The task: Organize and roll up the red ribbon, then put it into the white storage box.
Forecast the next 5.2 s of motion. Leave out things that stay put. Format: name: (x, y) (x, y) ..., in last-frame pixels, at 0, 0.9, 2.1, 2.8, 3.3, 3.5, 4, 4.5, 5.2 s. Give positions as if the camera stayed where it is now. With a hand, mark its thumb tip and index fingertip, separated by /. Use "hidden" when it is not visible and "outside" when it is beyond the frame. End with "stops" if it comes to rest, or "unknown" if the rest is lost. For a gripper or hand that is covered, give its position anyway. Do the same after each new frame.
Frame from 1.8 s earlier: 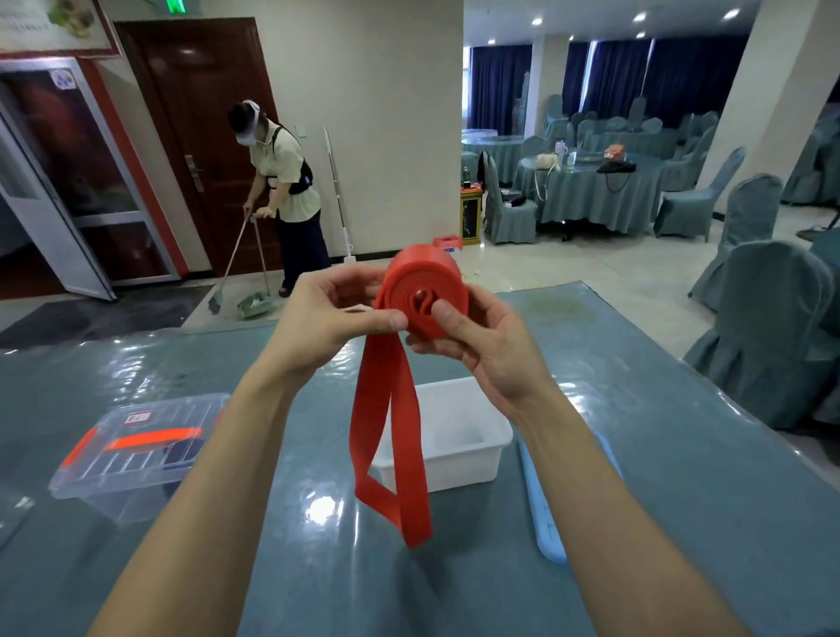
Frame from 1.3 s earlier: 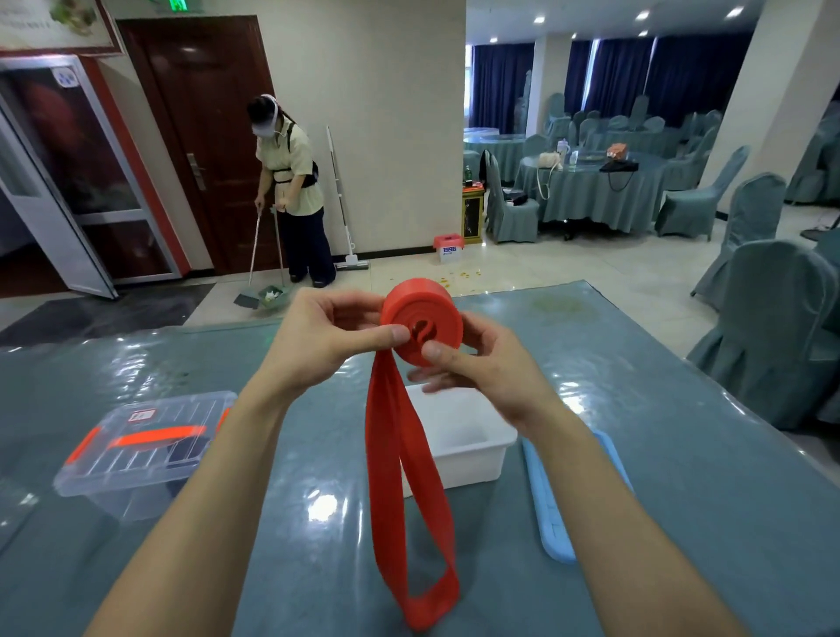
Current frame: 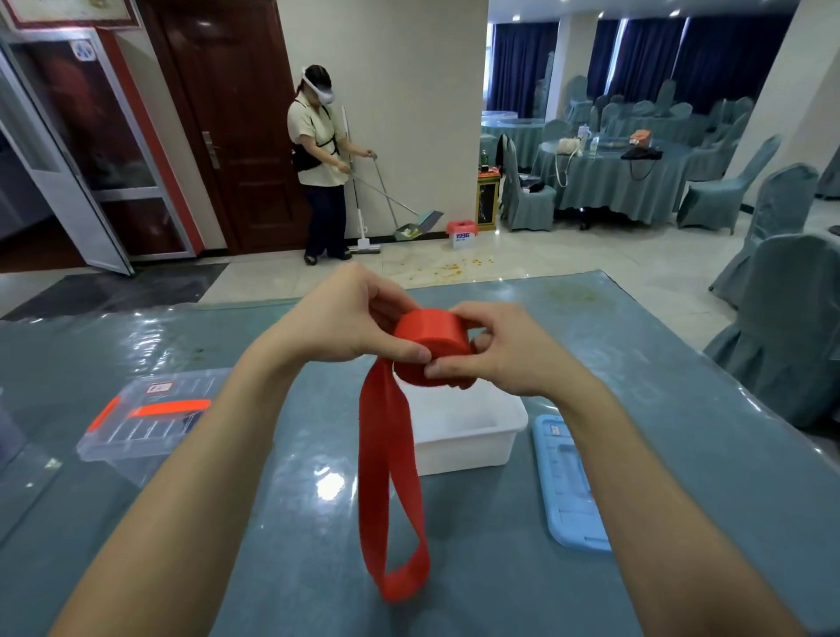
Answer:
red ribbon: (429, 348) (366, 421) (423, 451) (475, 432) (464, 429) (474, 416) (500, 397) (500, 406) (458, 432)
left hand: (428, 354)/(430, 318) (356, 411)/(355, 397) (403, 485)/(402, 444) (466, 454)/(450, 427) (460, 431)/(449, 413) (432, 453)/(437, 420) (412, 505)/(408, 477) (350, 459)/(345, 444) (448, 440)/(443, 404)
right hand: (427, 368)/(434, 327) (383, 455)/(359, 372) (439, 466)/(443, 421) (485, 435)/(480, 414) (467, 449)/(465, 388) (478, 441)/(486, 380) (498, 425)/(527, 365) (500, 435)/(527, 374) (453, 438)/(466, 393)

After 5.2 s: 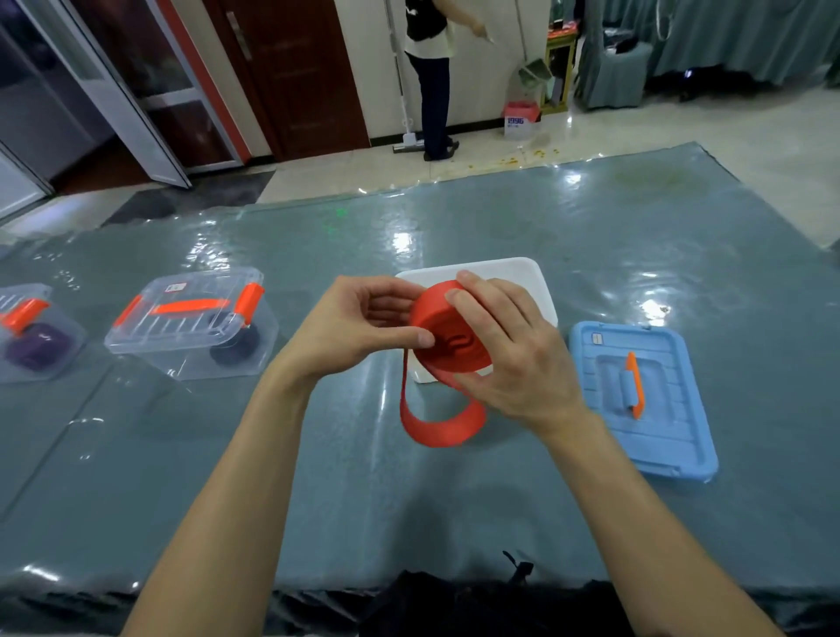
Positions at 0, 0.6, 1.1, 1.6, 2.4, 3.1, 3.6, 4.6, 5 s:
red ribbon: (448, 335) (434, 368) (435, 369) (452, 330) (461, 314) (441, 320) (462, 285) (465, 302) (464, 320)
left hand: (432, 344)/(431, 300) (418, 377)/(419, 343) (425, 381)/(429, 338) (429, 351)/(430, 317) (425, 327)/(428, 285) (433, 289)/(419, 269) (440, 285)/(435, 248) (436, 293)/(449, 283) (441, 327)/(443, 323)
right hand: (445, 342)/(460, 287) (447, 385)/(454, 340) (447, 390)/(456, 356) (474, 351)/(476, 322) (477, 326)/(480, 306) (457, 332)/(465, 313) (477, 287)/(474, 298) (455, 322)/(485, 291) (464, 344)/(489, 309)

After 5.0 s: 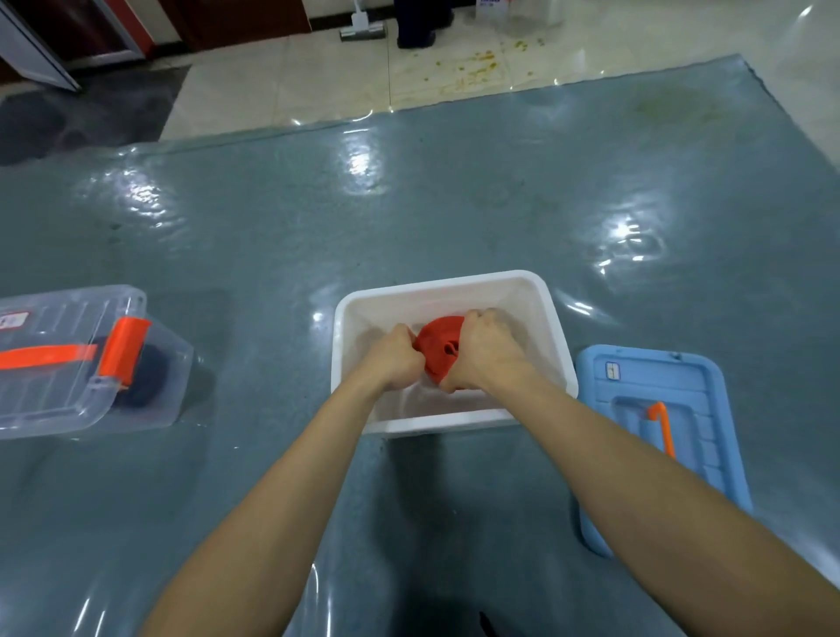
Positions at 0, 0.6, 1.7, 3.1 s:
red ribbon: (441, 345) (442, 367) (457, 370) hidden
blue lid with orange handle: (665, 444) (665, 444) (684, 446) (450, 349)
left hand: (411, 362)/(414, 352) (403, 371)/(428, 366) (449, 380)/(433, 416) (347, 399)/(326, 361)
right hand: (443, 386)/(475, 330) (428, 404)/(463, 361) (702, 444)/(705, 457) (447, 400)/(458, 340)

